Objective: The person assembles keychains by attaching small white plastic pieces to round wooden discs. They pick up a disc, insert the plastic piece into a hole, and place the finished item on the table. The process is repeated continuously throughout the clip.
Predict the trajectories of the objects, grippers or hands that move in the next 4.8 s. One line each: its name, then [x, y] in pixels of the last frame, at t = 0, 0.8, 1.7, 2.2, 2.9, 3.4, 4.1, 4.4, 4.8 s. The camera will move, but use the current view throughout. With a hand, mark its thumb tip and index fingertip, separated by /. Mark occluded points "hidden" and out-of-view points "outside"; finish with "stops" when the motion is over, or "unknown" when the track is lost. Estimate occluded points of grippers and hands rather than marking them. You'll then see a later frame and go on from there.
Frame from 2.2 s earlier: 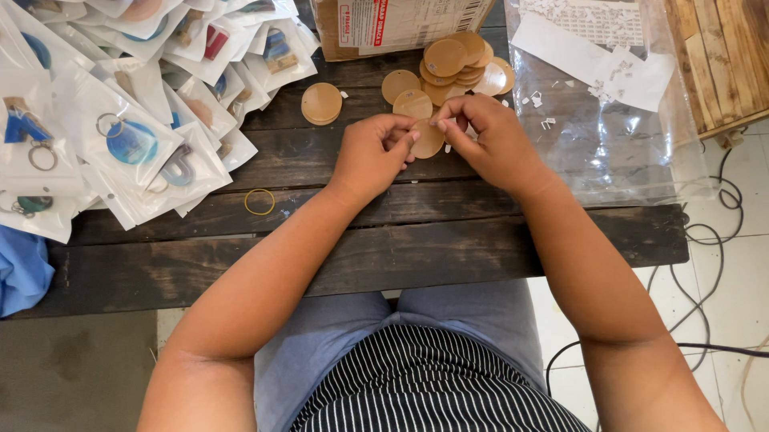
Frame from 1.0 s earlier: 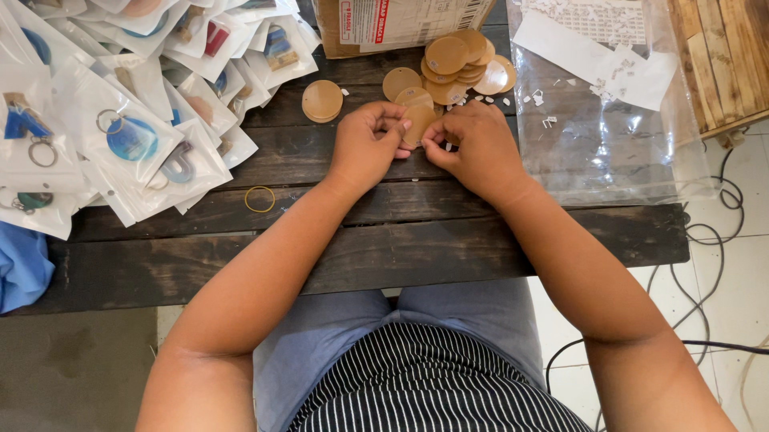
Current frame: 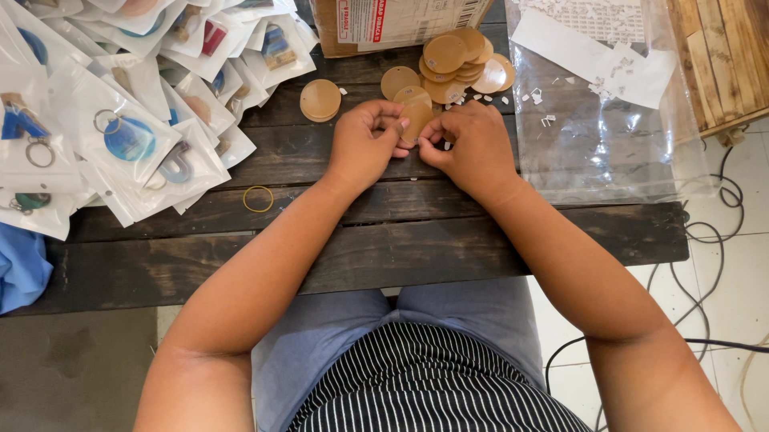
round tan disc: [413, 122] [417, 124] [420, 129] [435, 99] [399, 67] stops
round tan disc: [320, 98] [320, 98] [320, 98] [320, 98] [323, 100] [316, 98] [413, 150] [423, 163] [419, 157]
left hand: [404, 119]/[405, 110] [404, 119]/[407, 109] [418, 146]/[417, 121] [394, 112]/[392, 85] [338, 116]/[321, 97] [329, 119]/[318, 81] [401, 173]/[426, 131] [400, 179]/[440, 139] [414, 177]/[429, 132]
right hand: [419, 142]/[427, 142] [425, 142]/[441, 106] [423, 151]/[424, 128] [450, 118]/[449, 98] [465, 89]/[468, 87] [487, 76]/[492, 75] [494, 75]/[499, 71] [492, 75]/[497, 71] [560, 64]/[560, 57]

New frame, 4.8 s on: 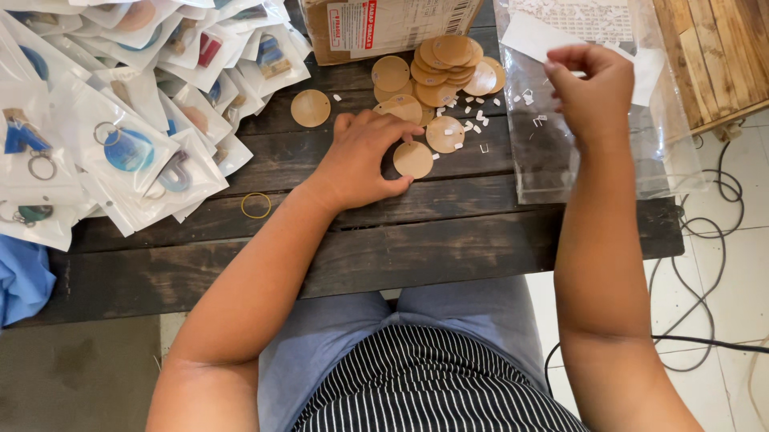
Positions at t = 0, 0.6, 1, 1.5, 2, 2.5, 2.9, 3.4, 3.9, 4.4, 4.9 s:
small white plastic piece: [541, 119] [538, 120] [541, 99] [516, 103] [423, 126] [417, 123] [421, 129] [422, 132] [421, 138] stops
left hand: [409, 180]/[422, 136] [410, 179]/[419, 133] [412, 175]/[418, 133] [411, 147]/[416, 138] [426, 135]/[425, 126] [417, 126]/[416, 118] [418, 131]/[415, 120] [420, 138]/[417, 127] [420, 144]/[417, 134] [420, 146]/[414, 137] [418, 151]/[414, 143]
right hand: [548, 65]/[548, 59] [542, 123]/[547, 123] [546, 96]/[546, 108] [526, 98]/[526, 98] [427, 117]/[425, 119] [429, 120]/[428, 114] [424, 133]/[424, 126] [427, 135]/[421, 130] [424, 141]/[418, 133] [423, 145]/[420, 136] [421, 148]/[416, 139]

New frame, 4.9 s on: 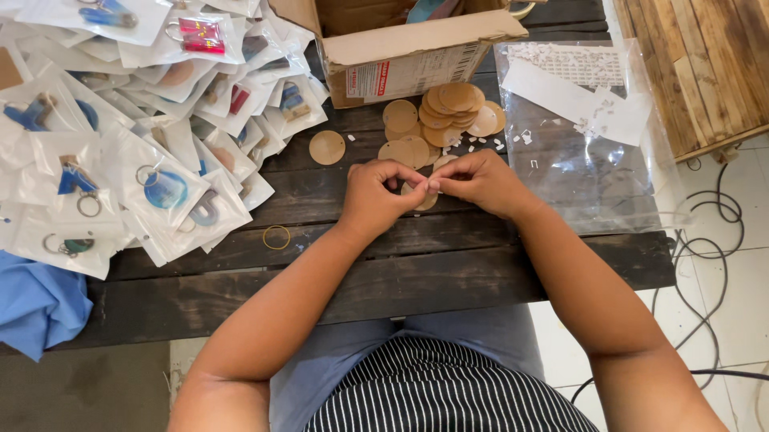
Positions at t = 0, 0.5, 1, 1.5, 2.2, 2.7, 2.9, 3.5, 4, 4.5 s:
small white plastic piece: [429, 182] [430, 182] [430, 184] [433, 182] [425, 170] [424, 161] [428, 159] [431, 163] [424, 159] [421, 168]
left hand: [427, 189]/[423, 181] [429, 189]/[425, 181] [430, 190]/[427, 185] [429, 186]/[427, 182] [425, 174]/[422, 172] [418, 166]/[419, 160] [420, 167]/[421, 160] [427, 168]/[426, 159] [419, 164]/[418, 158] [419, 168]/[412, 171]
right hand: [428, 186]/[424, 177] [430, 187]/[429, 180] [432, 187]/[429, 181] [435, 187]/[433, 181] [464, 164]/[461, 156] [502, 125]/[500, 119] [438, 163]/[436, 153] [439, 161]/[442, 156] [429, 166]/[427, 160] [427, 171]/[430, 170]

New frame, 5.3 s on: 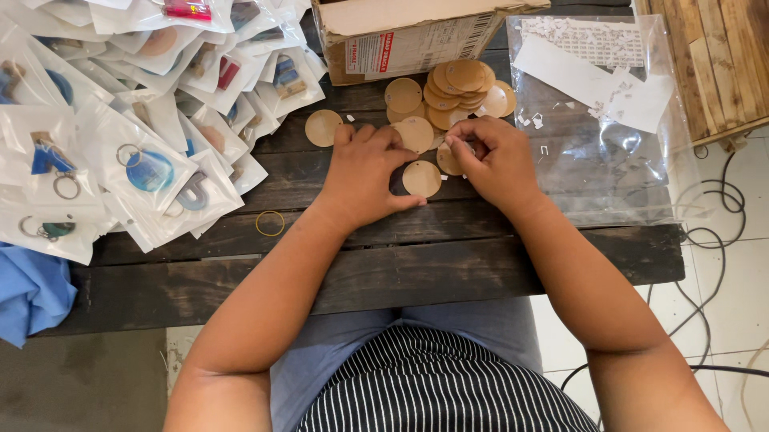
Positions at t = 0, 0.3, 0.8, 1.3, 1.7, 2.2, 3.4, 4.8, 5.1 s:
round tan disc: [422, 179] [425, 178] [428, 175] [429, 162] [420, 148] [416, 143] [418, 142] stops
small white plastic piece: [448, 139] [448, 138] [448, 138] [435, 148] [429, 163] stops
left hand: [424, 206]/[413, 159] [428, 206]/[424, 162] [426, 190]/[425, 158] [418, 160]/[423, 155] [408, 145]/[411, 142] [405, 141]/[408, 137] [406, 140]/[409, 137] [417, 162]/[410, 141] [418, 159]/[416, 139]
right hand: [452, 140]/[452, 138] [455, 140]/[454, 136] [455, 139]/[455, 135] [438, 147]/[439, 144] [436, 166]/[433, 159] [431, 163]/[432, 156] [424, 163]/[430, 159] [436, 160]/[431, 155] [431, 160]/[437, 132]

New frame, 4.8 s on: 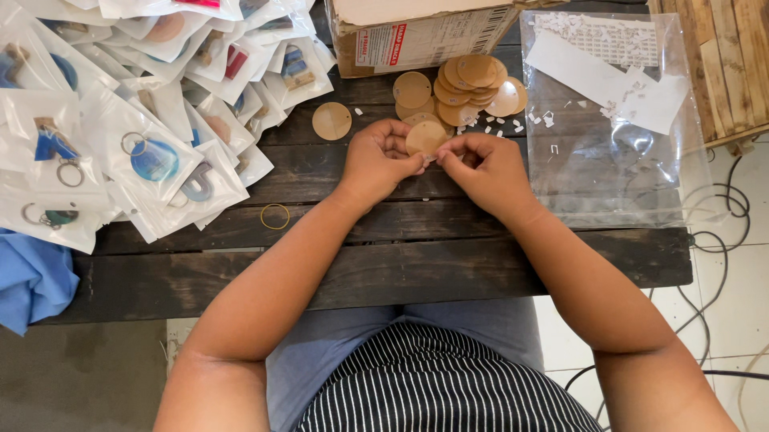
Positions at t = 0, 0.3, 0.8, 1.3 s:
right hand: [445, 156]/[440, 151] [439, 156]/[446, 127] [439, 150]/[443, 128] [440, 153]/[440, 130]

